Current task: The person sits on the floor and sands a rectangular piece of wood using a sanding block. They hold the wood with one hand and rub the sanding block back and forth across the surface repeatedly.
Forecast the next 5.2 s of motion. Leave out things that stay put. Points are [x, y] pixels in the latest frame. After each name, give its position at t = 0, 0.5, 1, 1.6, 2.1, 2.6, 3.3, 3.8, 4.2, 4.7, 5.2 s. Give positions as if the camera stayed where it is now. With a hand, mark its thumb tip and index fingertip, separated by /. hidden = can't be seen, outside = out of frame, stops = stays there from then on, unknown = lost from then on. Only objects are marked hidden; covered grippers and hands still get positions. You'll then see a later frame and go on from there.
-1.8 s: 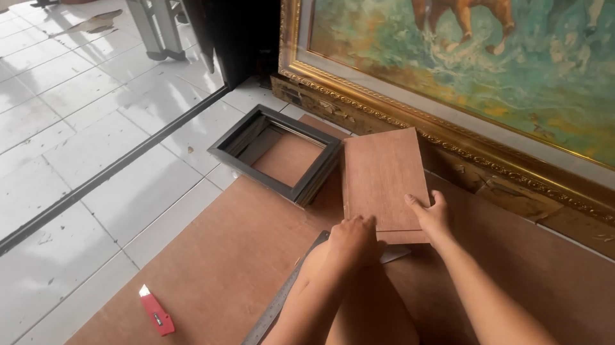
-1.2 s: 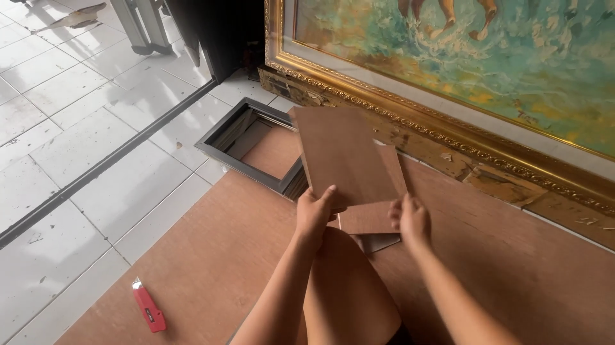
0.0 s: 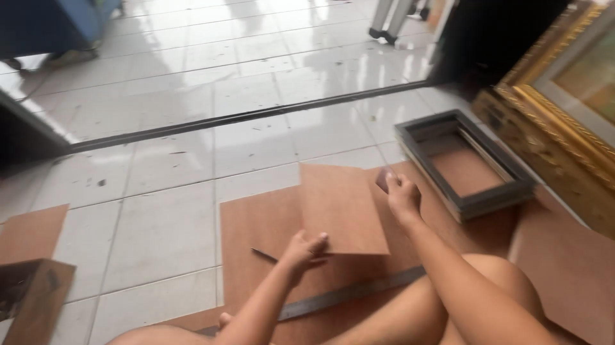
small rectangular plywood panel: [341, 209] [306, 210] [322, 199] [277, 195] [323, 210] [291, 205] [289, 216] [290, 216] [291, 215] stops
folded dark sandpaper: [384, 179] [344, 184] [363, 179] [364, 186] [372, 188] [376, 196] [337, 222] [328, 203] [329, 206] [330, 203] [317, 176]
left hand: [326, 233]/[323, 233] [278, 224]/[265, 229] [299, 217]/[297, 217] [251, 219]/[250, 217] [297, 234]/[279, 227] [304, 249]/[290, 216] [318, 227]/[308, 203] stops
right hand: [391, 173]/[390, 189] [347, 191]/[353, 203] [369, 182]/[367, 192] [375, 190]/[377, 195] [365, 200]/[372, 204] [364, 202]/[373, 193] [328, 243]/[329, 221] [324, 222]/[321, 205] [323, 224]/[322, 207] [328, 224]/[324, 207] [313, 190]/[312, 177]

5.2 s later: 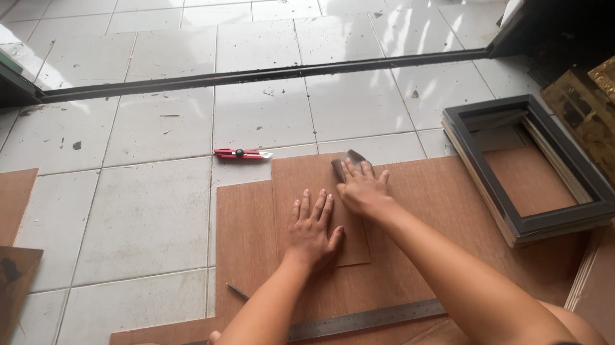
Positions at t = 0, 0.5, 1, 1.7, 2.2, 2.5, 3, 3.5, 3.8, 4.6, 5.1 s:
folded dark sandpaper: [351, 166] [347, 161] [370, 253] [369, 225] [369, 233] [373, 265] [372, 263] [360, 229] [368, 254] [367, 255] [342, 163]
left hand: [341, 229]/[330, 197] [342, 231]/[330, 198] [339, 225]/[332, 197] [339, 223]/[333, 200] [340, 226]/[334, 203] [340, 225]/[334, 199] [337, 224]/[327, 197] [335, 233]/[329, 207] [333, 229]/[327, 208] [328, 225]/[322, 202] [332, 222]/[322, 201]
right hand: [344, 185]/[343, 165] [340, 170]/[343, 157] [363, 282]/[364, 250] [362, 250]/[358, 223] [365, 258]/[359, 229] [368, 292]/[363, 257] [362, 286]/[365, 251] [355, 253]/[353, 222] [364, 287]/[358, 254] [363, 282]/[362, 249] [337, 176]/[337, 159]

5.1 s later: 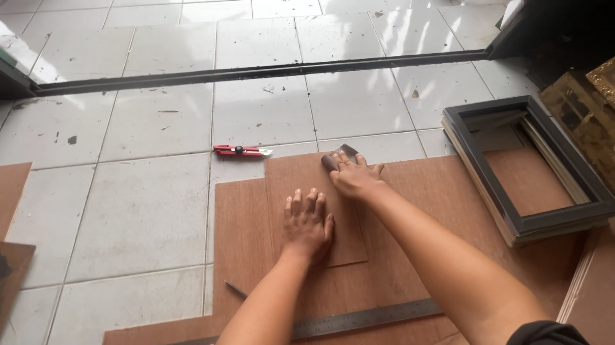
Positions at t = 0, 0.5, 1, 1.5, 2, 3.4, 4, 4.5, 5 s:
small rectangular plywood panel: [312, 211] [313, 216] [315, 217] [314, 216] [315, 215] [315, 217] [315, 216] [314, 219] [320, 221]
folded dark sandpaper: [341, 159] [368, 261] [349, 164] [352, 200] [349, 183] [369, 265] [370, 231] [372, 220] [377, 225]
left hand: [331, 218]/[321, 196] [333, 224]/[323, 195] [334, 225]/[325, 196] [333, 224]/[325, 195] [334, 224]/[326, 194] [328, 218]/[322, 194] [340, 227]/[324, 197] [298, 224]/[261, 222] [302, 209]/[275, 218]
right hand: [337, 172]/[337, 155] [369, 293]/[359, 260] [342, 181]/[341, 161] [350, 222]/[347, 196] [342, 199]/[343, 179] [363, 298]/[361, 261] [366, 250]/[371, 226] [370, 235]/[368, 243] [373, 241]/[369, 245]

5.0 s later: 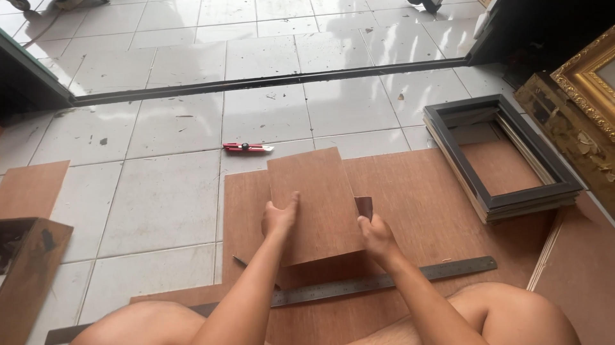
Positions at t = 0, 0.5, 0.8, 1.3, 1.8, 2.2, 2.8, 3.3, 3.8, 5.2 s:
small rectangular plywood panel: [314, 206] [303, 200] [307, 196] [335, 211] [335, 215] [332, 216] [309, 192] [293, 191] [293, 196] [292, 196]
folded dark sandpaper: [364, 208] [353, 209] [353, 205] [371, 183] [381, 183] [380, 182] [349, 193] [351, 193] [345, 219] [326, 164]
left hand: [297, 194]/[275, 205] [302, 195]/[273, 202] [304, 190]/[276, 196] [332, 205]/[311, 199] [335, 209]/[313, 199] [330, 209]/[311, 198] [305, 184]/[280, 186] [290, 187]/[262, 196] [311, 209]/[302, 187] [309, 209]/[302, 188]
right hand: [360, 221]/[358, 227] [349, 219]/[344, 210] [352, 218]/[350, 196] [369, 196]/[371, 173] [372, 190]/[385, 169] [374, 187]/[386, 169] [344, 205]/[350, 182] [348, 205]/[353, 187] [335, 247]/[334, 218] [318, 183]/[318, 163]

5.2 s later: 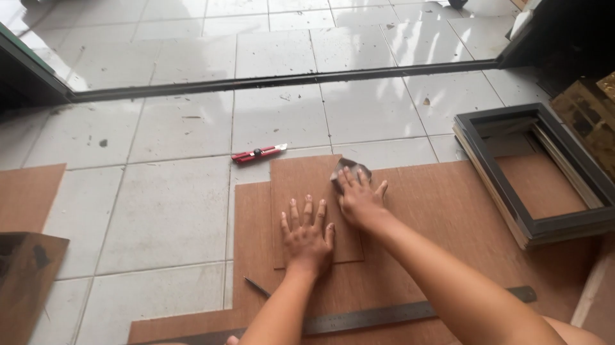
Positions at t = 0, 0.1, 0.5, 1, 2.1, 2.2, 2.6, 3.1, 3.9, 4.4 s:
small rectangular plywood panel: [313, 211] [313, 209] [312, 211] [313, 210] [314, 217] [314, 219] [315, 219] [328, 225] [295, 215] [294, 220]
folded dark sandpaper: [350, 175] [356, 202] [354, 200] [355, 192] [367, 256] [359, 230] [350, 168] [411, 236] [381, 202] [375, 236]
left hand: [332, 226]/[324, 202] [332, 226]/[324, 203] [332, 226]/[323, 203] [332, 225]/[324, 203] [335, 233]/[327, 210] [334, 238]/[326, 212] [335, 237]/[326, 211] [332, 250]/[334, 217] [323, 243]/[311, 215] [338, 230]/[326, 198]
right hand: [341, 196]/[340, 174] [350, 228]/[346, 201] [343, 221]/[345, 198] [347, 217]/[344, 191] [353, 278]/[358, 254] [346, 248]/[352, 227] [338, 182]/[341, 166] [413, 243]/[412, 275] [379, 220]/[375, 204] [364, 265]/[364, 230]

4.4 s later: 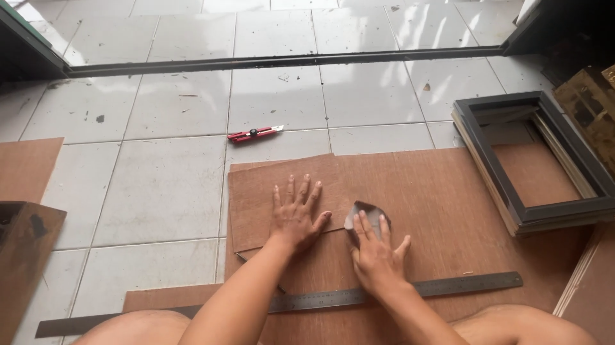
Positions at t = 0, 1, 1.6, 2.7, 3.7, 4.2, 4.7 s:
folded dark sandpaper: [366, 219] [366, 201] [367, 212] [365, 225] [364, 223] [361, 216] [353, 210]
left hand: [330, 212]/[319, 181] [335, 222]/[323, 186] [333, 222]/[321, 185] [333, 225]/[321, 186] [332, 224]/[320, 186] [332, 208]/[317, 187] [329, 208]/[318, 182]
right hand: [353, 247]/[356, 213] [352, 211]/[355, 195] [354, 234]/[351, 211] [363, 246]/[354, 224] [362, 244]/[353, 223] [354, 235]/[350, 215] [345, 224]/[343, 203]

